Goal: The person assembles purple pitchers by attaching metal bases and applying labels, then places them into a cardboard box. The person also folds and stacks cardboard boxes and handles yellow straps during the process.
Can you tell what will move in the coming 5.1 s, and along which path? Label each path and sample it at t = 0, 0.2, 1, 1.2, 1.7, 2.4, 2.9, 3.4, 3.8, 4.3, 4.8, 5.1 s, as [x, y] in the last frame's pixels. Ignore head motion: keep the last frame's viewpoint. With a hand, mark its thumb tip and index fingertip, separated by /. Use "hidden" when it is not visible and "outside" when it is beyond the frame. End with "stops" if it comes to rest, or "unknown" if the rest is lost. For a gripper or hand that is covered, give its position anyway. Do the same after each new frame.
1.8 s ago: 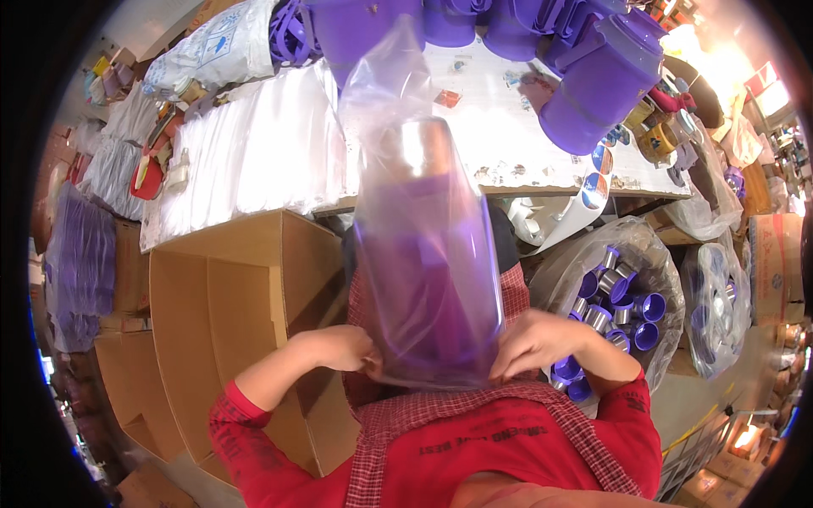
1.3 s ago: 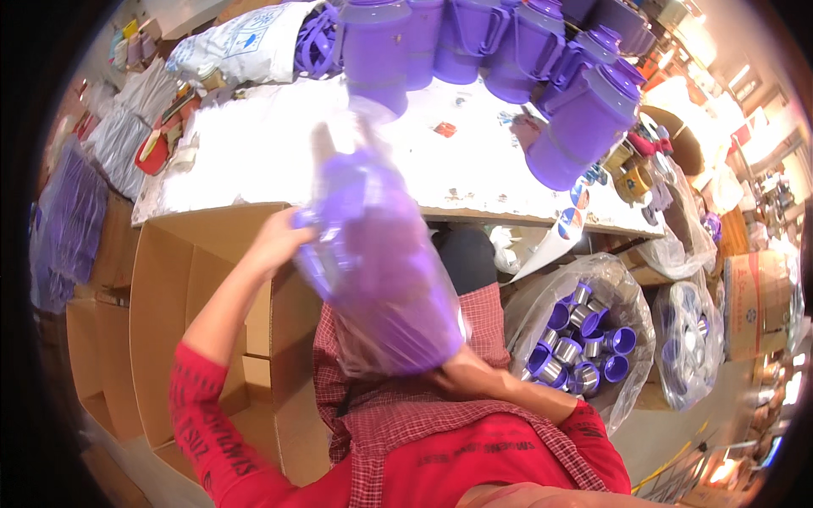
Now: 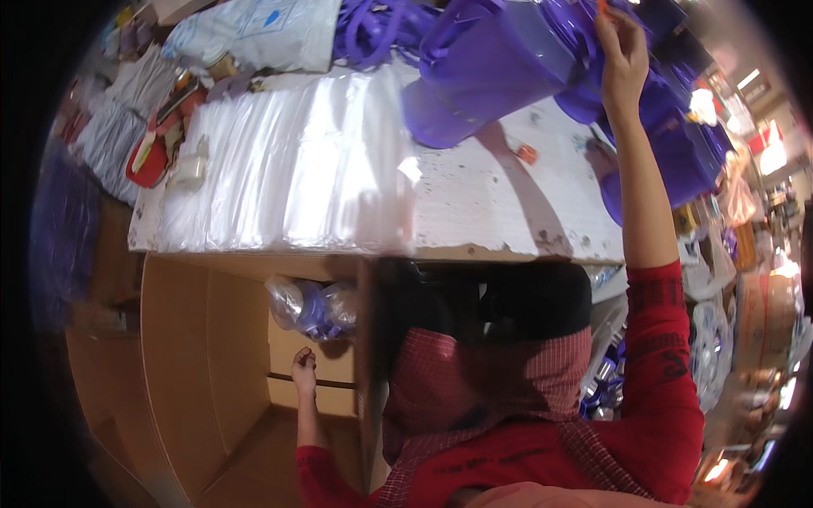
purple thermos: [495, 70] [565, 132] [499, 335] [487, 333] [517, 351] [514, 347] [512, 340] [461, 349] [505, 343] [550, 352] [541, 348] [532, 347]
oval blue and silver label: hidden hidden [611, 255] [617, 256] [557, 431] [516, 404] [501, 401] hidden hidden hidden hidden hidden
steel cup cap with purple rim: hidden hidden hidden hidden hidden hidden hidden [585, 338] [636, 303] [560, 235] [551, 247] [539, 244]
left hand: [308, 349]/[306, 344] [285, 292]/[286, 279] [475, 195]/[467, 193] [470, 195]/[456, 191] [503, 421]/[499, 379] [492, 412]/[480, 380] [464, 287]/[441, 246] [451, 205]/[461, 206] [513, 219]/[500, 207] [544, 227]/[518, 188] [544, 253]/[519, 201] [423, 143]/[407, 137]
right hand: [587, 20]/[591, 15] [652, 98]/[642, 103] [618, 245]/[624, 241] [625, 245]/[629, 243] [582, 409]/[588, 385] [536, 397]/[552, 374] [507, 441]/[509, 395] [589, 339]/[591, 350] [635, 318]/[645, 305] [610, 261]/[589, 192] [591, 247]/[570, 208] [547, 247]/[558, 206]

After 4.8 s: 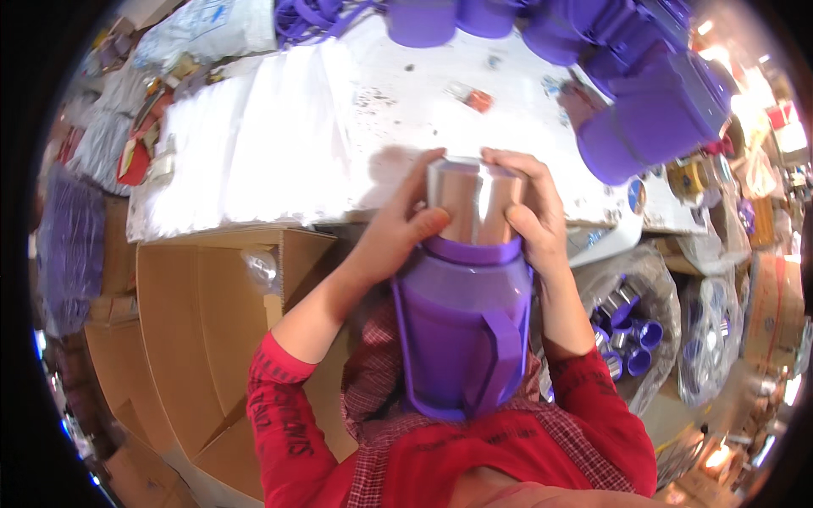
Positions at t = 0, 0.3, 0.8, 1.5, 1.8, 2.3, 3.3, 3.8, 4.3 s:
purple thermos: [464, 324] [459, 321] [456, 315] [448, 319] [448, 319] [448, 319] [423, 337] [289, 382] [332, 345]
steel cup cap with purple rim: [474, 207] [462, 204] [451, 199] [450, 199] [450, 199] [450, 199] [308, 207] [299, 439] [335, 369]
clear plastic bag: hidden [322, 143] [316, 144] [365, 124] [381, 125] [438, 124] [422, 317] [283, 376] [331, 350]
left hand: [450, 215]/[441, 155] [350, 105]/[340, 101] [300, 111]/[303, 116] [383, 127]/[383, 130] [375, 131]/[402, 134] [335, 146]/[354, 139] [336, 312]/[354, 305] [266, 374]/[261, 374] [320, 300]/[323, 300]
right hand: [514, 207]/[499, 158] [469, 207]/[481, 157] [487, 194]/[448, 144] [449, 141]/[443, 139] [481, 139]/[467, 142] [505, 122]/[488, 123] [580, 292]/[570, 283] [559, 205]/[551, 206] [710, 81]/[711, 66]

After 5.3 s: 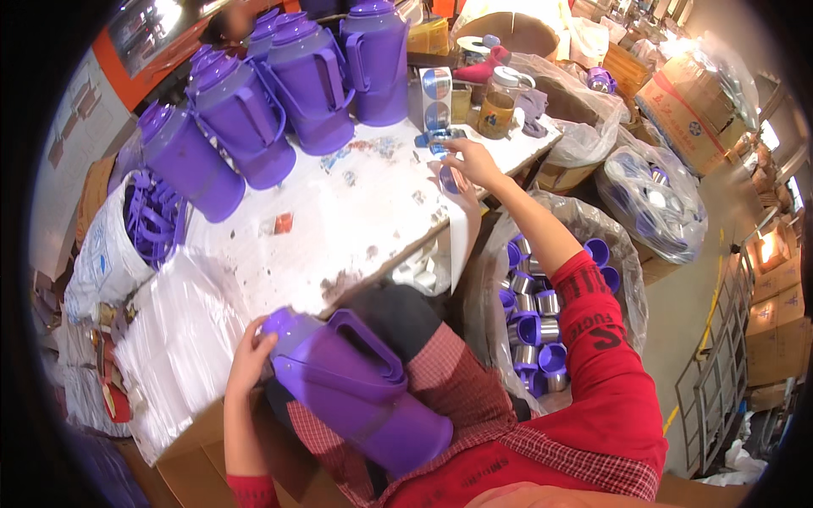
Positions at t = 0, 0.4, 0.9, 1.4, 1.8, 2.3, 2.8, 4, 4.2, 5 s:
purple thermos: [358, 391] [344, 388] [344, 388] [344, 388] [344, 388] [344, 388] [360, 380] [367, 374] [365, 370] [337, 413]
strip of oval labels: [460, 203] [461, 211] [454, 260] [473, 282] [467, 253] [490, 255] [461, 226] stops
oval blue and silver label: hidden hidden [478, 345] [489, 337] [478, 307] [520, 396] [408, 459] [393, 447] [393, 437] hidden
left hand: [277, 328]/[265, 302] [446, 217]/[462, 194] [483, 386]/[484, 370] [463, 379]/[478, 360] [482, 295]/[481, 285] [494, 301]/[482, 298] [393, 474]/[364, 446] [314, 414]/[289, 400] [268, 308]/[248, 294] [233, 329]/[256, 313]
right hand: [440, 162]/[438, 144] [440, 158]/[432, 138] [432, 142]/[427, 127] [493, 326]/[492, 306] [506, 288]/[508, 273] [511, 387]/[523, 387] [423, 437]/[428, 434] [417, 458]/[399, 435] [460, 411]/[449, 370] [534, 308]/[553, 273]

